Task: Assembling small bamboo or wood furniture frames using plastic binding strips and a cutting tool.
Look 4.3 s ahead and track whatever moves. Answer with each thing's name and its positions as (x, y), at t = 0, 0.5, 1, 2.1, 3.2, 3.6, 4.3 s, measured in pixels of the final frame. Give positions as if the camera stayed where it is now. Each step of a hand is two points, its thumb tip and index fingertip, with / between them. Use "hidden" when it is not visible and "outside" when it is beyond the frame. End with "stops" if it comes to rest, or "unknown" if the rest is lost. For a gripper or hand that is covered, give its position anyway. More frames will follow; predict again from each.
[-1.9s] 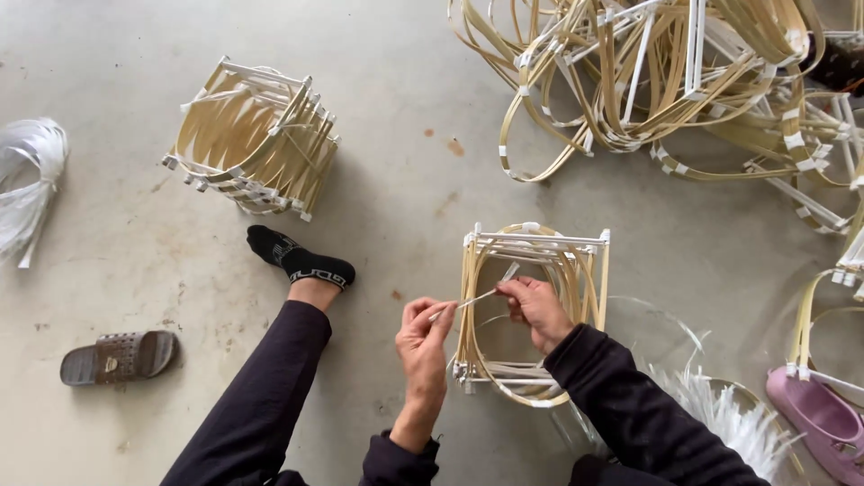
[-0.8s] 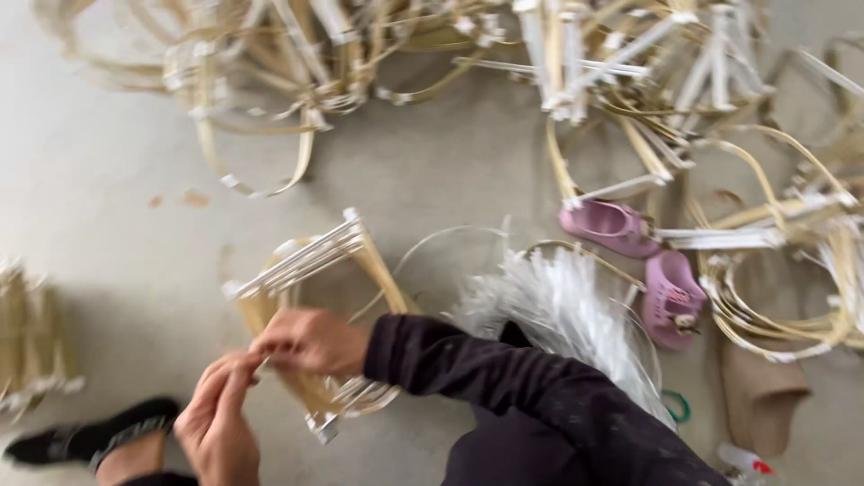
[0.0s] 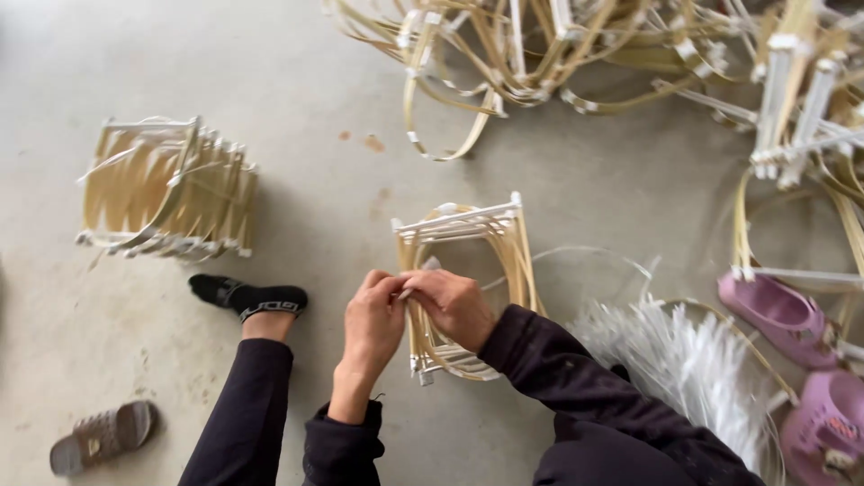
white plastic binding strip: (406, 290) (397, 294) (407, 300) (433, 272) stops
left hand: (403, 289)/(404, 282) (399, 300)/(399, 293) (407, 300)/(400, 299) (486, 286)/(485, 271) (477, 320)/(473, 302) (435, 279)/(434, 287) (563, 297)/(562, 265)
right hand: (411, 292)/(407, 283) (410, 302)/(407, 294) (418, 294)/(409, 296) (567, 227)/(567, 212) (602, 259)/(591, 254) (577, 266)/(575, 264) (566, 279)/(562, 268)

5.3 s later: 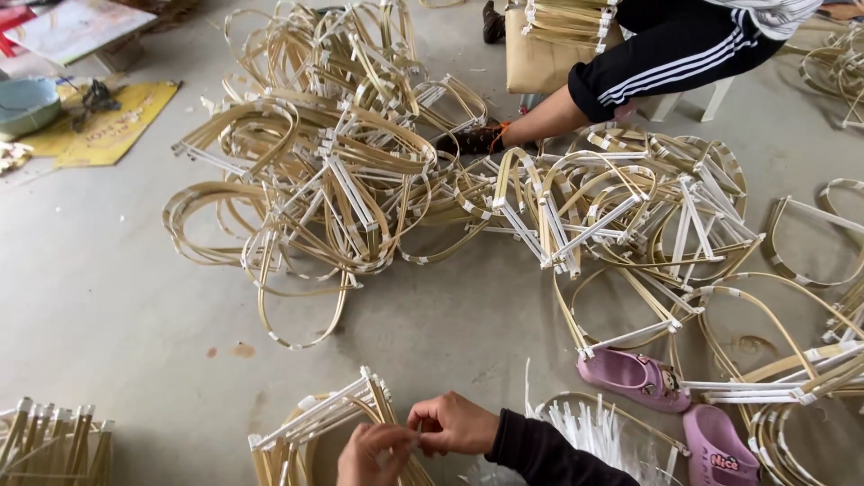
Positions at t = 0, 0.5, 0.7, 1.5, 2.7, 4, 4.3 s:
stack of bamboo hoop frames: (337, 439) (337, 439) (337, 439) (337, 439) (337, 439) (337, 439) (384, 480)
white plastic binding strip: (416, 435) (411, 420) (408, 414) (407, 415) (414, 412) (416, 428) (427, 415)
left hand: (413, 445)/(415, 431) (410, 449)/(412, 437) (388, 448)/(396, 443) (375, 426)/(382, 438) (403, 427)/(403, 424) (410, 429)/(400, 433) (384, 407)/(369, 375)
right hand: (412, 441)/(408, 432) (420, 413)/(412, 426) (420, 395)/(419, 406) (420, 370)/(420, 380) (421, 422)/(416, 417) (427, 415)/(415, 413) (428, 399)/(420, 394)

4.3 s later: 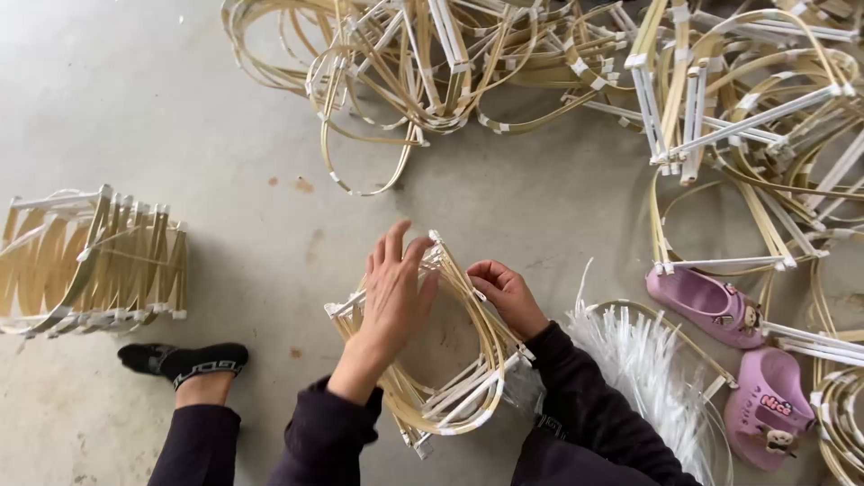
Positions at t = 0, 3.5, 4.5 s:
stack of bamboo hoop frames: (432, 344) (344, 238) (342, 225)
white plastic binding strip: (478, 294) (366, 236) (373, 235)
left hand: (440, 278)/(430, 243) (370, 324)/(300, 282) (392, 324)/(329, 277)
right hand: (478, 280)/(470, 273) (777, 353)/(768, 319) (440, 290)/(445, 288)

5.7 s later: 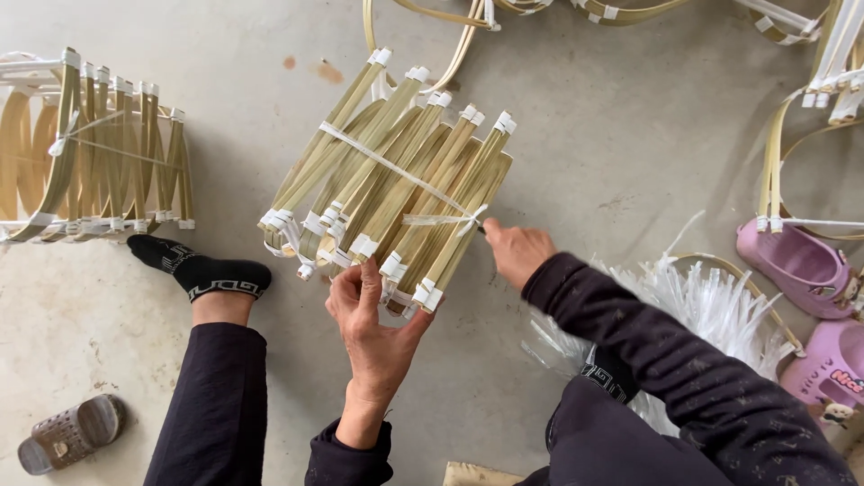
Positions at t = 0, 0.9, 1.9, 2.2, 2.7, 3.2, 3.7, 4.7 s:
dark-bladed knife: (482, 228) (482, 231) (472, 247) (469, 249) (466, 251) (462, 253) stops
left hand: (427, 306)/(368, 248) (427, 303)/(361, 249) (432, 306)/(367, 253) (432, 303)/(360, 252) (429, 305)/(361, 253) (442, 294)/(366, 239) stops
right hand: (490, 240)/(494, 239) (488, 247)/(493, 243) (482, 255)/(489, 252) (483, 255)/(487, 253) (490, 254)/(486, 246) (497, 271)/(472, 233) (502, 272)/(474, 234) (499, 264)/(475, 227)

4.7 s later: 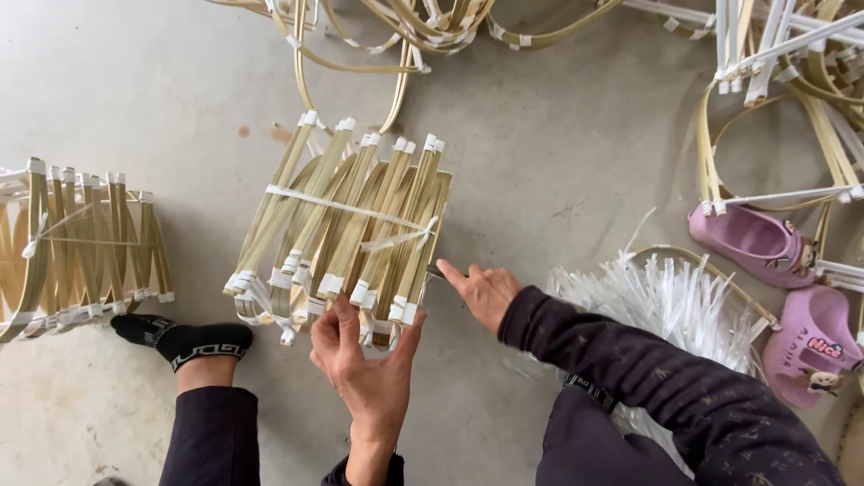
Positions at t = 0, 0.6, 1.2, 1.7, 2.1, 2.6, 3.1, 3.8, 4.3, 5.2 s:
dark-bladed knife: (436, 273) (441, 255) (445, 240) (439, 259) (434, 275) (440, 262) (446, 234) (445, 231) (445, 242) (445, 261)
right hand: (477, 280)/(448, 250) (466, 282)/(440, 251) (473, 253)/(461, 235) (466, 272)/(459, 265) (450, 277)/(450, 275) (448, 275)/(447, 273) (470, 251)/(465, 248) (464, 236)/(461, 235) (453, 245)/(454, 242) (457, 267)/(456, 266)

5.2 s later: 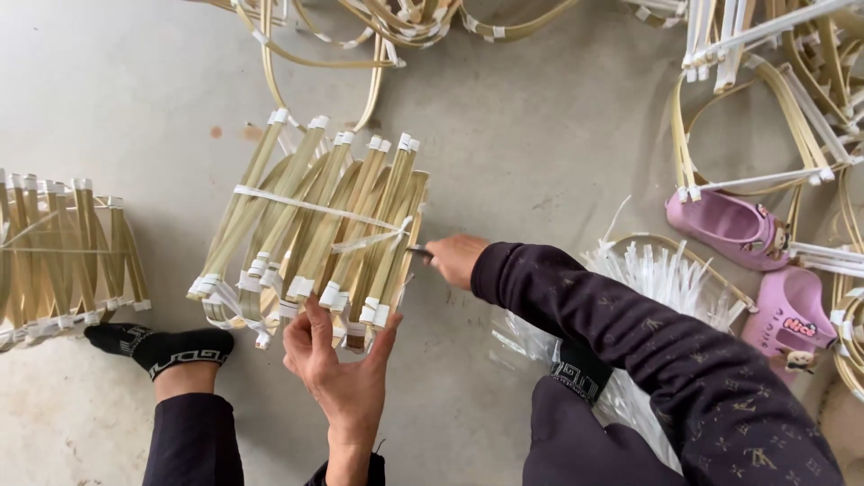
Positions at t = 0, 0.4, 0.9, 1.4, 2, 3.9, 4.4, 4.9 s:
stack of bamboo hoop frames: (313, 232) (312, 218) (312, 223) (307, 228) (271, 246) outside outside (205, 272)
white plastic binding strip: (355, 216) (356, 208) (354, 212) (347, 213) (315, 264) outside hidden hidden
dark-bladed knife: (421, 252) (415, 260) (416, 261) (413, 250) (568, 214) (542, 209) stops
left hand: (392, 319)/(310, 288) (394, 320)/(308, 288) (391, 320)/(307, 289) (388, 324)/(299, 296) (193, 303)/(215, 297) outside outside (135, 269)/(155, 229)
right hand: (435, 258)/(434, 258) (431, 266)/(429, 264) (429, 270)/(424, 267) (426, 264)/(422, 261) (576, 219)/(584, 177) unknown

